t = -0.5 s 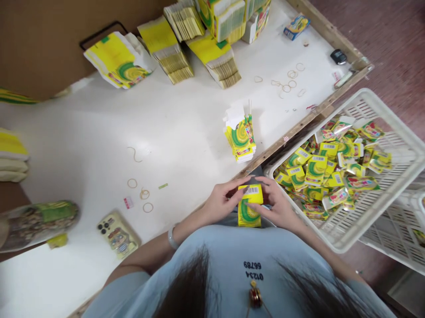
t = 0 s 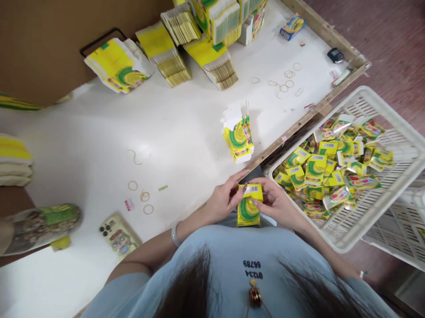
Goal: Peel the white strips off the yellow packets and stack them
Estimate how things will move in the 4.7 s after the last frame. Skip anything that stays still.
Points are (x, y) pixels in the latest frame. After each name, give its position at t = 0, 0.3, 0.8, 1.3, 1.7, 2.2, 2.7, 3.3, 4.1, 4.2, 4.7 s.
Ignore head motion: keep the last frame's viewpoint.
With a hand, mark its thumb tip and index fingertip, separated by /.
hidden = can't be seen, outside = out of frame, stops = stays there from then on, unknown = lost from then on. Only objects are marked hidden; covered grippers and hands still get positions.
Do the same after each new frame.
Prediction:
yellow and green carton: (238, 133) (238, 133) (237, 133) (257, 124) (270, 156) (250, 173) (246, 194) (244, 201) (345, 168) (345, 168) hidden
left hand: (243, 190)/(246, 173) (243, 191)/(242, 169) (243, 113)/(232, 102) (250, 106)/(245, 119) (261, 188)/(259, 139) (244, 174)/(243, 157) (240, 195)/(242, 179) (241, 189)/(246, 175) (240, 111)/(232, 100) (241, 105)/(233, 104) (233, 116)/(242, 108)
right hand: (250, 201)/(247, 187) (253, 202)/(245, 184) (336, 165)/(356, 156) (256, 136)/(270, 114) unknown

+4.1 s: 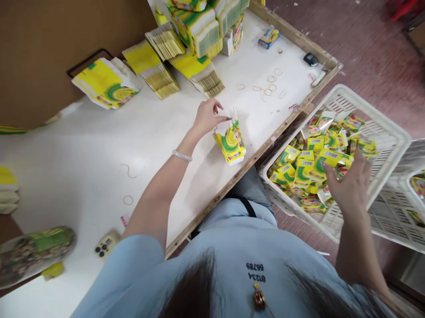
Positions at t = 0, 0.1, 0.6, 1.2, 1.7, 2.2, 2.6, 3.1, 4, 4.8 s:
yellow and green carton: (230, 139) (232, 135) (237, 134) (242, 171) (241, 199) (242, 204) (243, 205) (269, 184) hidden hidden
yellow and green carton: hidden hidden hidden (229, 134) (229, 134) (229, 134) (229, 134) (229, 134) (222, 141) (236, 181)
left hand: (230, 116)/(221, 108) (231, 111)/(223, 111) (221, 123)/(229, 115) (237, 171)/(240, 156) (238, 194)/(239, 185) (235, 192)/(240, 177) (238, 194)/(245, 180) (235, 159)/(234, 143) (218, 116)/(207, 120) (233, 185)/(241, 179)
right hand: (322, 164)/(349, 147) (315, 161)/(347, 141) (235, 136)/(238, 119) (249, 158)/(250, 155) (247, 181)/(243, 188) (243, 203)/(239, 185) (245, 202)/(239, 185) (285, 176)/(278, 169) (222, 145)/(227, 130) (245, 170)/(247, 163)

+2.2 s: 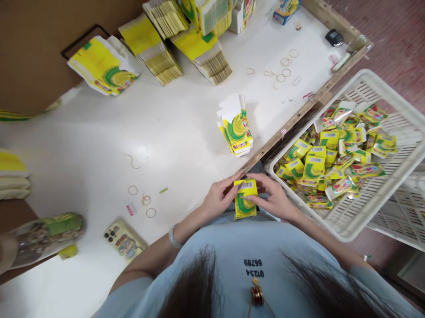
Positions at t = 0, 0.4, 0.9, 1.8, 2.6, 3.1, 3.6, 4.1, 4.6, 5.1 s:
yellow and green carton: (246, 199) (247, 200) (277, 180) hidden hidden hidden hidden hidden hidden hidden
yellow and green carton: (236, 126) (236, 126) (236, 126) (228, 133) (241, 176) (240, 189) (243, 200) (249, 207) (247, 204) hidden
left hand: (239, 188)/(245, 172) (242, 190)/(251, 175) (241, 153)/(240, 135) (225, 105)/(212, 109) (237, 180)/(246, 174) (235, 184)/(217, 159) (239, 191)/(246, 185) (242, 191)/(252, 184) (247, 191)/(253, 180) (291, 173)/(299, 156)
right hand: (248, 199)/(244, 181) (250, 198)/(243, 181) (294, 173)/(286, 165) (227, 137)/(233, 120) (251, 165)/(253, 158) (248, 182)/(246, 180) (251, 184)/(248, 186) (255, 215)/(252, 192) (261, 203)/(254, 187) (328, 186)/(343, 176)

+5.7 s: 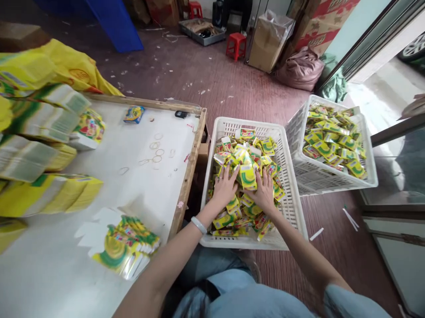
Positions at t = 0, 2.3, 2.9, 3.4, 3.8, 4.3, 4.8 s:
yellow and green carton: (116, 243) (116, 243) (120, 260) (118, 260) (135, 287) (152, 282) (152, 286)
heap of folded yellow cartons: (246, 184) (238, 193) (225, 229) stops
right hand: (246, 187)/(256, 172) (210, 170)/(213, 158) (117, 254)/(132, 232) (115, 256)/(142, 245) (130, 270)/(144, 250) (155, 272)/(153, 258) (150, 279)/(156, 269)

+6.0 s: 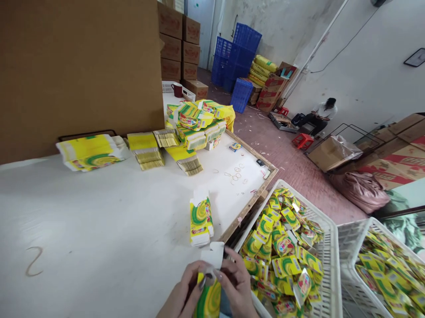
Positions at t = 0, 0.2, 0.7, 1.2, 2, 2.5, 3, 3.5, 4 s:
yellow and green carton: (210, 287) (210, 299) (216, 290) (223, 252) hidden hidden hidden hidden hidden
yellow and green carton: (201, 217) (201, 217) (201, 217) (201, 217) (205, 208) (216, 209) (219, 221) (214, 276) outside
right hand: (219, 275)/(216, 261) (212, 309)/(211, 282) (214, 282)/(213, 255) (232, 243)/(228, 226) (263, 237)/(269, 220) (217, 203)/(218, 194) (229, 208)/(225, 206) (223, 249)/(222, 240) (226, 306)/(221, 290)

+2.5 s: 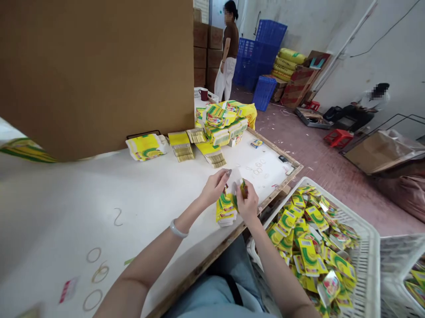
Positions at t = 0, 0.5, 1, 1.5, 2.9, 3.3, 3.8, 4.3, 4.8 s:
yellow and green carton: (238, 189) (240, 197) (236, 237) (237, 270) hidden hidden hidden hidden hidden
yellow and green carton: (225, 208) (225, 208) (225, 208) (225, 208) (231, 188) (249, 204) (252, 213) (242, 235) (235, 269)
left hand: (233, 177)/(235, 175) (240, 198)/(246, 194) (232, 226)/(232, 212) (231, 254)/(239, 245) (232, 169)/(228, 172) (244, 206)/(239, 185) (251, 230)/(250, 204) (237, 225)/(235, 207) (231, 252)/(236, 242)
right hand: (238, 186)/(240, 180) (249, 189)/(245, 189) (243, 223)/(242, 217) (246, 265)/(241, 255) (274, 214)/(279, 204) (249, 203)/(250, 196) (255, 213)/(249, 210) (253, 226)/(257, 216) (246, 255)/(244, 253)

